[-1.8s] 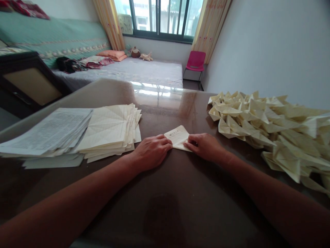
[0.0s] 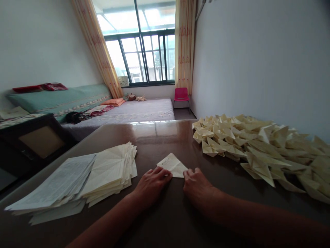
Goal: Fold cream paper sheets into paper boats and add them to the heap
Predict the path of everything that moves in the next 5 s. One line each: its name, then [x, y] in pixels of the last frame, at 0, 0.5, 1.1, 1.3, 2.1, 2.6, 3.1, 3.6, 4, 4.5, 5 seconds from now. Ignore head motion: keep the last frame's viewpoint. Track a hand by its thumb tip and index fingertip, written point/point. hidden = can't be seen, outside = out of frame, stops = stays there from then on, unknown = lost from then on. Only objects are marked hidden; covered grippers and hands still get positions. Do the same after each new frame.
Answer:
folded cream paper sheet: [172, 167] [172, 167] [170, 165] [169, 164] [168, 170] [165, 168] stops
left hand: [166, 184]/[174, 178] [165, 181]/[172, 178] [163, 176]/[170, 172] [159, 170]/[162, 160] [165, 193]/[167, 173] [168, 183]/[166, 184] [166, 177]/[163, 180] [164, 173]/[166, 166] [164, 173]/[167, 167] [164, 174]/[167, 168] [171, 191]/[173, 174]
right hand: [188, 190]/[189, 191] [182, 181]/[182, 183] [179, 177]/[177, 177] [179, 176]/[178, 177] [179, 166]/[171, 167] [178, 173]/[170, 169] [174, 178]/[175, 179] [172, 174]/[176, 173] [172, 173]/[173, 172] [177, 176]/[171, 176] [178, 181]/[171, 176]

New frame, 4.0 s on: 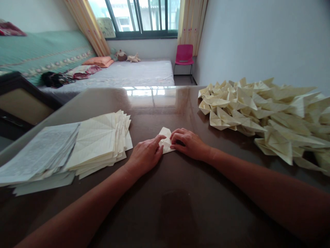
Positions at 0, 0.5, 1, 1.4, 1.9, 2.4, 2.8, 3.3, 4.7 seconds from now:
folded cream paper sheet: [166, 141] [164, 141] [164, 139] [165, 140] [168, 150] [175, 151] [172, 149] stops
left hand: [162, 147]/[166, 140] [162, 147]/[166, 141] [170, 165]/[173, 148] [161, 158]/[170, 148] [164, 152]/[168, 149] [165, 156]/[170, 153] [169, 160]/[171, 156] [164, 150]/[168, 148] [164, 161]/[172, 153]
right hand: [172, 147]/[173, 146] [178, 151]/[171, 150] [179, 155]/[170, 149] [179, 157]/[177, 155] [176, 151]/[175, 150] [178, 149]/[170, 145] [183, 158]/[178, 155] [182, 151]/[183, 153] [186, 161]/[185, 161]

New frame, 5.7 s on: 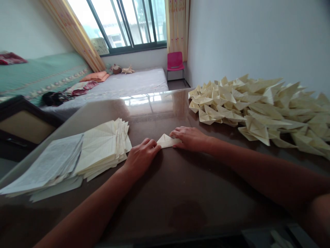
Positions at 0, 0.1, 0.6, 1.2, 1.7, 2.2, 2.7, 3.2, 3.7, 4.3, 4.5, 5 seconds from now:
folded cream paper sheet: [167, 142] [168, 143] [168, 147] [169, 147] [170, 148] [168, 149] [169, 150] [168, 153] [168, 153] [171, 153] [169, 151] [169, 150]
left hand: [157, 151]/[159, 150] [156, 151]/[160, 148] [164, 154]/[165, 149] [165, 153]/[167, 144] [164, 152]/[168, 143] [160, 151]/[165, 148] [159, 155]/[163, 153] [160, 151]/[163, 147] [162, 151]/[166, 147] [167, 157]/[173, 153] [166, 154]/[171, 149] [167, 153]/[170, 150]
right hand: [174, 147]/[172, 138] [175, 148]/[171, 140] [174, 147]/[170, 147] [172, 144]/[168, 139] [173, 143]/[170, 140] [171, 151]/[172, 151] [174, 152]/[173, 153] [174, 154]/[175, 154] [178, 150]/[177, 149] [180, 152]/[180, 151] [179, 145]/[179, 146] [174, 148]/[176, 145]

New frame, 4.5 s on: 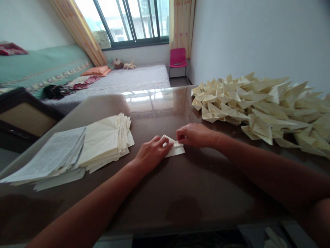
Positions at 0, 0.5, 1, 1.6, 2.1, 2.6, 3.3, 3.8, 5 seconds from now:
folded cream paper sheet: [171, 147] [171, 146] [171, 149] [171, 148] [161, 136] [164, 129] [168, 141] stops
left hand: [168, 149]/[172, 145] [169, 148]/[172, 146] [168, 149]/[168, 150] [169, 150]/[171, 149] [170, 145]/[170, 139] [160, 134]/[156, 132] [163, 143]/[167, 141] [167, 150]/[167, 141] [154, 145]/[164, 141]
right hand: [181, 142]/[181, 142] [176, 144]/[178, 141] [178, 147]/[178, 144] [178, 147]/[177, 146] [171, 138]/[168, 136] [178, 137]/[162, 132] [173, 154]/[170, 141] [178, 147]/[173, 139] [176, 149]/[174, 139]

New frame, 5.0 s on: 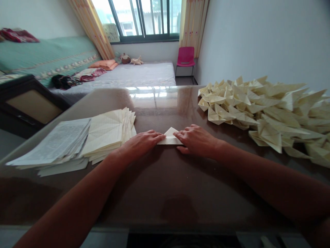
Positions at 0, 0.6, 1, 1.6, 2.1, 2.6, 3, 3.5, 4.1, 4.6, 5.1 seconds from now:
folded cream paper sheet: [171, 138] [173, 135] [173, 135] [174, 135] [176, 135] [178, 136] [176, 135] [176, 135] [174, 137] [171, 140] [172, 140]
left hand: [158, 142]/[167, 139] [168, 145]/[170, 144] [166, 136]/[168, 134] [168, 140]/[175, 133] [170, 147]/[177, 141] [174, 139]/[178, 128] [176, 142]/[181, 136] [173, 143]/[181, 138] [171, 144]/[173, 144] [171, 149]/[176, 145] [174, 150]/[178, 145]
right hand: [179, 148]/[178, 138] [184, 141]/[184, 143] [184, 134]/[184, 135] [184, 135]/[185, 133] [193, 139]/[192, 142] [189, 135]/[187, 132] [190, 134]/[188, 136] [187, 142]/[189, 137] [185, 145]/[186, 139] [183, 142]/[184, 138] [181, 143]/[182, 141]

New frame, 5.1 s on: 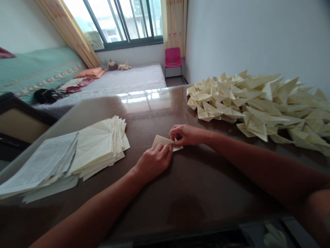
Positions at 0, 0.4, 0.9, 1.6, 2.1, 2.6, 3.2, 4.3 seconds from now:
folded cream paper sheet: [164, 144] [163, 142] [164, 143] [165, 143] [165, 143] [164, 145] [162, 149] [166, 137]
left hand: [167, 153]/[171, 147] [167, 152]/[173, 145] [170, 149]/[171, 143] [165, 146]/[168, 140] [166, 144]/[169, 136] [167, 144]/[166, 140] [169, 146]/[164, 140] [167, 146]/[169, 141]
right hand: [174, 145]/[174, 143] [175, 144]/[171, 137] [175, 142]/[174, 144] [172, 140]/[172, 139] [172, 141]/[173, 140] [173, 141]/[173, 140] [173, 142]/[172, 140] [175, 136]/[173, 133]

